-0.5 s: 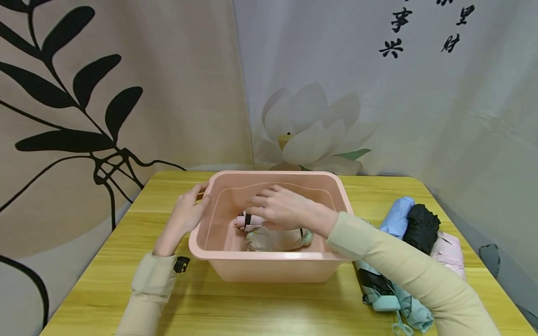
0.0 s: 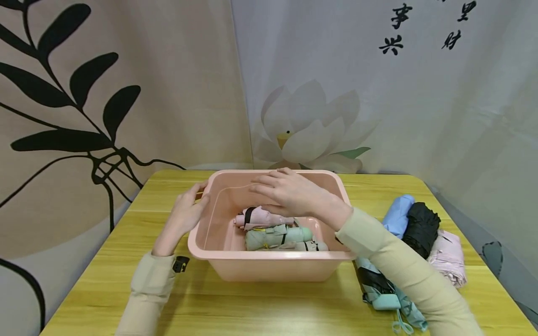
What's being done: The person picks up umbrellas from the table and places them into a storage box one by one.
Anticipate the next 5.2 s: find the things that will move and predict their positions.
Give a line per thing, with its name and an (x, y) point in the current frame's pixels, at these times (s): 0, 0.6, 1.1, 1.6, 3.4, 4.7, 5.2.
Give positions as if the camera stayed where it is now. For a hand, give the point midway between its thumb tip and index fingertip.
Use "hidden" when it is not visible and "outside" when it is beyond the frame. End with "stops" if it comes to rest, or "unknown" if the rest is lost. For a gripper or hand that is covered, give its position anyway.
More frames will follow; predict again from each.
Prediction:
gray-teal and black folded umbrella: (372, 278) (372, 278) (372, 278) (372, 278) hidden (368, 224) (370, 211)
right hand: (251, 199) (281, 174) (329, 174) (354, 202) unknown

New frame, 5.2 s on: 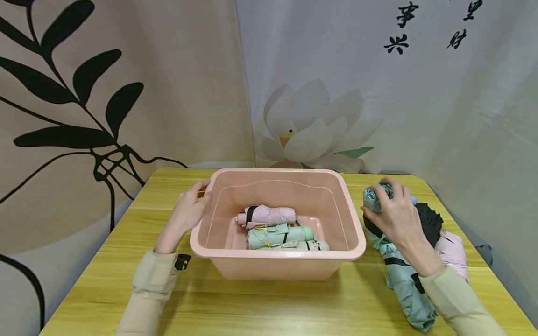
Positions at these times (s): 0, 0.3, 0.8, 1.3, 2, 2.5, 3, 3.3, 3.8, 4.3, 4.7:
gray-teal and black folded umbrella: (376, 212) (380, 201) (378, 190) (366, 181) (338, 168) (306, 171) (278, 175) (270, 180) (269, 188) (264, 197) (263, 199)
right hand: (363, 199) (363, 193) (359, 185) (347, 177) (319, 168) (290, 170) (266, 177) (257, 185) (253, 198) (247, 214) (246, 215)

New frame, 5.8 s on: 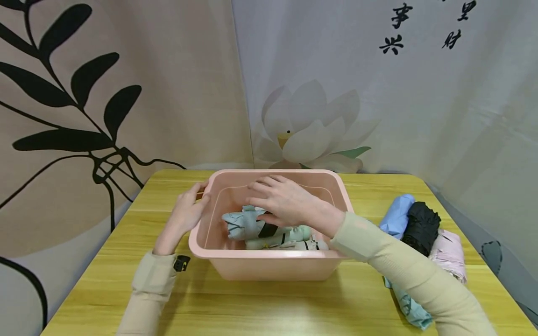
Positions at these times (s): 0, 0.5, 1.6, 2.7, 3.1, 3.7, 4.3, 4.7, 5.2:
periwinkle blue folded umbrella: (397, 216) (397, 216) (397, 216) (393, 220) (389, 217) (388, 215) (384, 212) (383, 209) (382, 200)
right hand: (247, 210) (260, 192) (358, 166) (385, 206) (383, 208) (383, 207) (378, 204) (375, 199) (375, 189)

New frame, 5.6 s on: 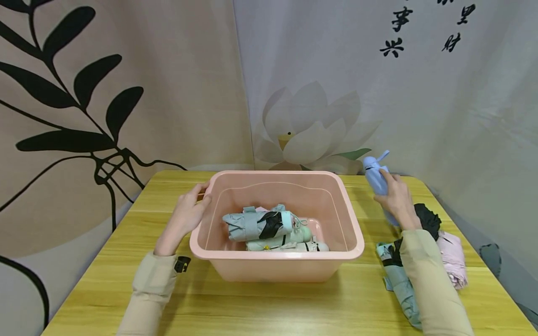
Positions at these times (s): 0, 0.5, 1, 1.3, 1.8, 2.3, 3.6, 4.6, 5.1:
periwinkle blue folded umbrella: (382, 190) (378, 174) (371, 162) (365, 155) (348, 147) (322, 148) (264, 179) (261, 198) (262, 204)
right hand: (374, 182) (369, 171) (362, 161) (358, 157) (343, 150) (314, 150) (248, 187) (247, 209) (248, 214)

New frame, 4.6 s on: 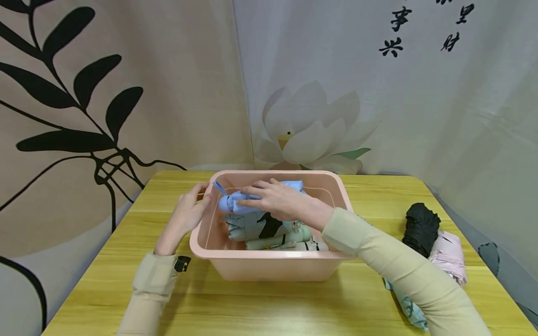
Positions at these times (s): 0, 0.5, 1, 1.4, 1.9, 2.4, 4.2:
gray-teal and black folded umbrella: (404, 301) (404, 301) (404, 301) (404, 301) (404, 301) (404, 301) (402, 282)
right hand: (248, 208) (248, 214) (250, 201) (263, 185) (291, 176) (342, 181) (370, 255)

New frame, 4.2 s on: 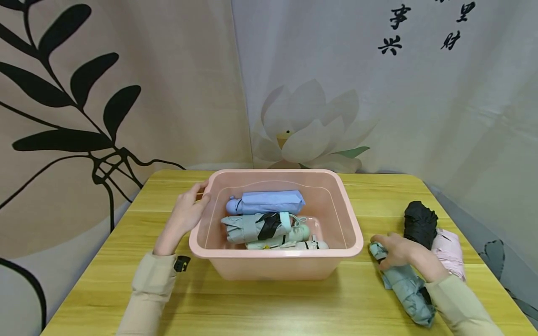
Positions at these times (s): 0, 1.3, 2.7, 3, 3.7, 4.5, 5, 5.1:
gray-teal and black folded umbrella: (403, 280) (379, 235) (366, 180) (352, 171) (328, 165) (297, 169) (277, 180) (274, 183)
right hand: (369, 253) (357, 218) (351, 175) (336, 167) (315, 159) (282, 168) (262, 178) (258, 181)

